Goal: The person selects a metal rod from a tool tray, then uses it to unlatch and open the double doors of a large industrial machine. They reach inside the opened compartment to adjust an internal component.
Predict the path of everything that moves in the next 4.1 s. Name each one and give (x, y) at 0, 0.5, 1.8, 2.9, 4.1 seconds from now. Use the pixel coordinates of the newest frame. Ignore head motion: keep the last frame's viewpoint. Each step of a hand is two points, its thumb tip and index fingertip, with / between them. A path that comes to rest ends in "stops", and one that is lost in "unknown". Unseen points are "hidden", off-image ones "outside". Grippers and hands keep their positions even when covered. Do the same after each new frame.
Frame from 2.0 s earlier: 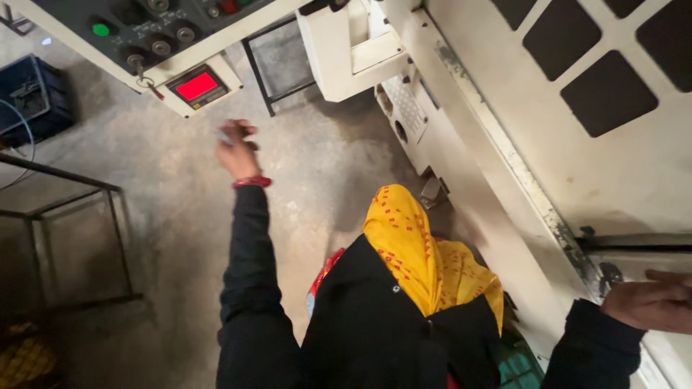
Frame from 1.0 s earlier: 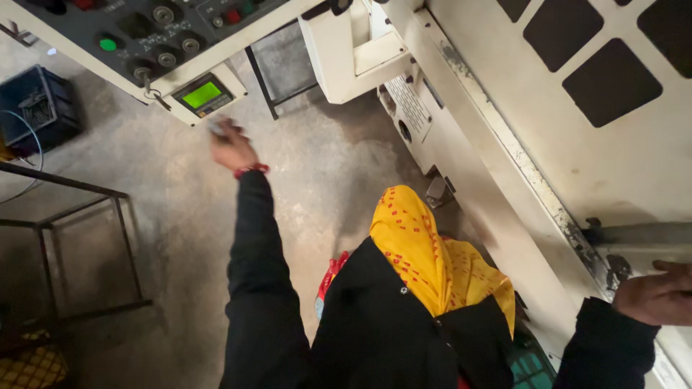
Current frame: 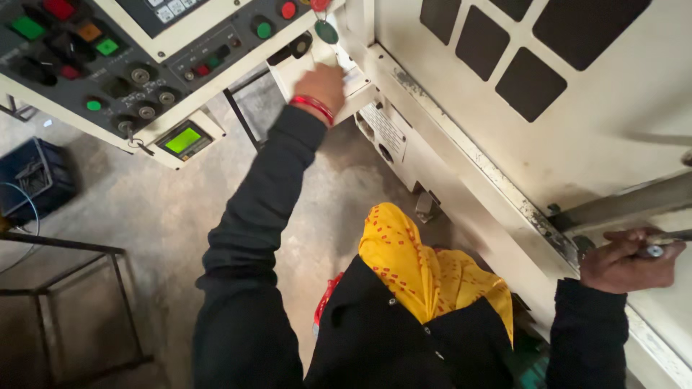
machined steel rod: (409, 87) (583, 96) (443, 257) (450, 229) (481, 246)
machined steel rod: (654, 251) (651, 241) (529, 308) (456, 228) (490, 250)
left hand: (335, 84)/(338, 79) (598, 102)/(628, 73) (466, 226)/(469, 233) (458, 217)/(473, 212) (488, 247)/(499, 210)
right hand: (637, 246)/(647, 223) (634, 236)/(633, 228) (551, 263)/(541, 258) (456, 253)/(442, 266) (498, 276)/(496, 270)

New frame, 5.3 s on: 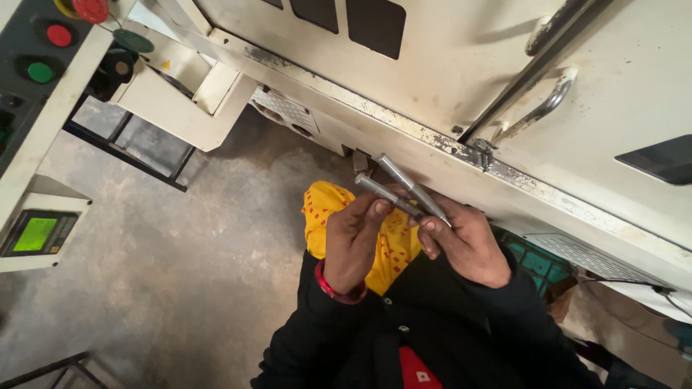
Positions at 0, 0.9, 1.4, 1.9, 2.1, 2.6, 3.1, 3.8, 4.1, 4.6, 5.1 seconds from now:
machined steel rod: (389, 197) (383, 208) (405, 201) (461, 247) (468, 271) (451, 261) (504, 292) (455, 289) (459, 298) (463, 287) (460, 284)
machined steel rod: (414, 190) (390, 204) (412, 201) (466, 251) (474, 276) (457, 262) (598, 351) outside outside outside outside
left hand: (387, 203)/(400, 193) (377, 199)/(390, 189) (409, 190)/(418, 182) (468, 231)/(478, 245) (478, 255)/(488, 264) (465, 244)/(472, 245) (518, 278)/(522, 282) (466, 275)/(474, 284) (470, 287)/(477, 294) (476, 278)/(482, 286) (471, 275)/(478, 283)
right hand: (425, 219)/(412, 221) (548, 183)/(546, 181) (541, 208)/(552, 199) (547, 209)/(564, 195) (544, 202)/(559, 190) (534, 245)/(548, 239) (590, 359)/(573, 344) outside outside outside outside

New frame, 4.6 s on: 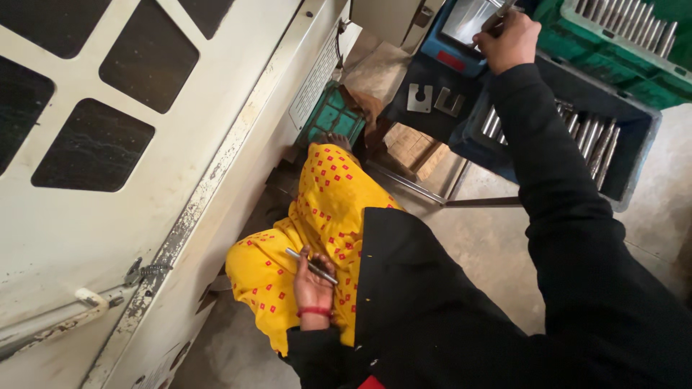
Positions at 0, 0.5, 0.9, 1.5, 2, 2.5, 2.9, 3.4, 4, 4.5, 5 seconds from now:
machined steel rod: (311, 267) (311, 264) (310, 262) (311, 262) (309, 262) (309, 243) (321, 251) (493, 17) (495, 18) (502, 20) (503, 17)
machined steel rod: (493, 22) (496, 18) (503, 16) (502, 15) (503, 11) (351, 173) (326, 244) (296, 258) stops
left hand: (301, 254)/(308, 245) (301, 253)/(308, 244) (301, 252)/(309, 241) (301, 252)/(310, 242) (298, 252)/(307, 244) (296, 241)/(305, 222) (313, 236)/(322, 219) (284, 250)/(291, 241) stops
right hand: (480, 37)/(490, 28) (483, 32)/(496, 21) (486, 23)/(500, 19) (491, 23)/(502, 19) (485, 23)/(510, 6) (359, 195)/(364, 190) (330, 261)/(323, 245) (483, 22)/(488, 14) (480, 34)/(491, 26) (487, 31)/(496, 25) (489, 21)/(500, 17)

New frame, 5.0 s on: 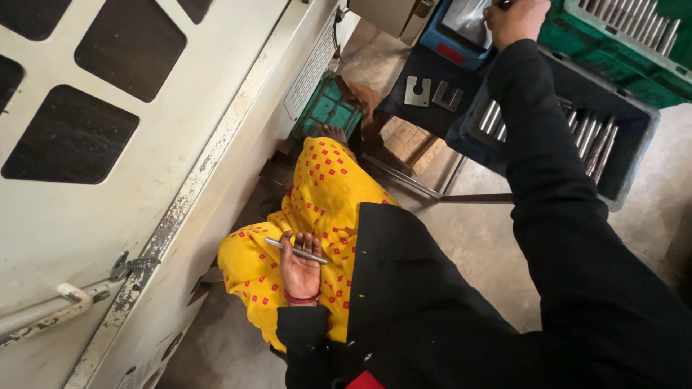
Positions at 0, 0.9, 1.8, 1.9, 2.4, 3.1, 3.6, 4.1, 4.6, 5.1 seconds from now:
machined steel rod: (502, 5) (501, 4) (476, 18) (468, 28) (334, 188) (363, 142) (400, 106) (284, 262) (269, 305) (288, 290)
machined steel rod: (296, 251) (297, 251) (296, 250) (297, 249) (300, 249) (374, 134) (406, 100) (294, 244) (278, 280) (289, 300)
keyhole-slotted metal gauge plate: (417, 91) (417, 91) (417, 91) (417, 91) (417, 91) (417, 91) (355, 179) (298, 260) (299, 272) (293, 274)
left hand: (282, 243)/(291, 236) (283, 242)/(291, 235) (284, 242)/(290, 235) (285, 241)/(291, 235) (283, 243)/(292, 228) (306, 245)/(315, 222) (313, 244)/(321, 229) (263, 283)/(273, 263) (244, 303)/(261, 289) (246, 298)/(260, 288)
right hand: (488, 9)/(499, 5) (485, 4)/(501, 1) (470, 21)/(469, 20) (459, 40)/(461, 39) (334, 199)/(334, 199) (371, 162)/(376, 140) (400, 122)/(416, 104) (299, 261)/(294, 259) (288, 299)/(281, 292) (287, 324)/(275, 288)

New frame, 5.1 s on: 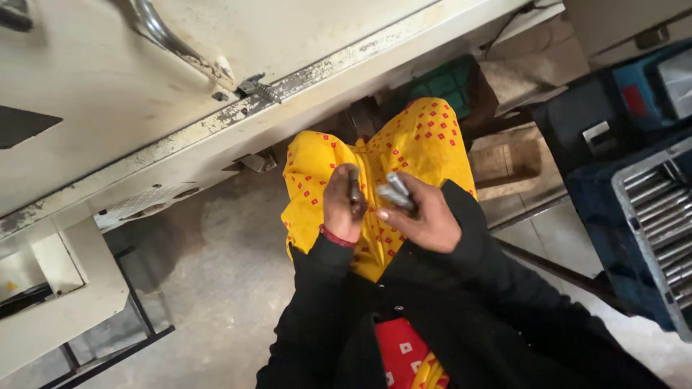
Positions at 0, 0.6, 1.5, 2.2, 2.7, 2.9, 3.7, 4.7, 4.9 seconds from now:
machined steel rod: (400, 188) (388, 177) (631, 107) (545, 111) (546, 114) (568, 123) outside outside outside
machined steel rod: (394, 197) (364, 192) (642, 114) (554, 117) (554, 121) (573, 132) outside outside outside
keyhole-slotted metal gauge plate: (355, 187) (364, 192) (337, 191) (376, 199) (380, 200) (374, 200) (353, 171) (574, 124) (584, 119)
left hand: (340, 170)/(354, 172) (348, 171)/(368, 180) (331, 176)/(342, 178) (382, 173)/(388, 180) (388, 173)/(395, 180) (383, 169)/(390, 178) (354, 150)/(358, 147) (583, 121)/(589, 109) (576, 126)/(586, 103)
right hand: (379, 213)/(386, 179) (383, 202)/(382, 190) (595, 113)/(612, 102) (535, 119)/(529, 105) (541, 116)/(531, 106) (560, 125)/(553, 118) outside outside outside

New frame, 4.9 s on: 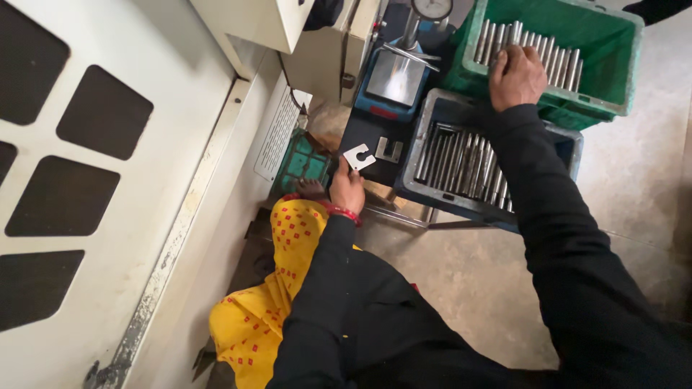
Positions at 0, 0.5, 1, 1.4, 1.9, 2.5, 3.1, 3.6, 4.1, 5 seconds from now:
machined steel rod: (512, 39) (493, 57) (493, 57) (493, 57) (493, 57) (493, 57) (493, 57) (493, 57) (493, 57) hidden
machined steel rod: (519, 38) (499, 57) (499, 57) (499, 57) (499, 57) (499, 57) (499, 57) (499, 57) (499, 57) hidden
pair of steel rods: hidden hidden hidden hidden hidden (451, 140) (436, 138) (432, 141) (432, 140) outside
left hand: (355, 171)/(344, 155) (353, 242)/(314, 208) (319, 361)/(230, 354) (302, 321)/(255, 303) (287, 324)/(235, 316) (290, 330)/(243, 320) (297, 335)/(260, 318) (300, 338)/(269, 321) (300, 340)/(272, 323) outside/(263, 374)
right hand: (504, 54)/(505, 52) (446, 138)/(448, 122) (438, 154)/(443, 136) (446, 144)/(455, 132) (436, 148)/(448, 130) (441, 147)/(454, 126) (439, 131)/(441, 119) (442, 135)/(446, 124) (428, 137)/(431, 125) (289, 370)/(278, 357)

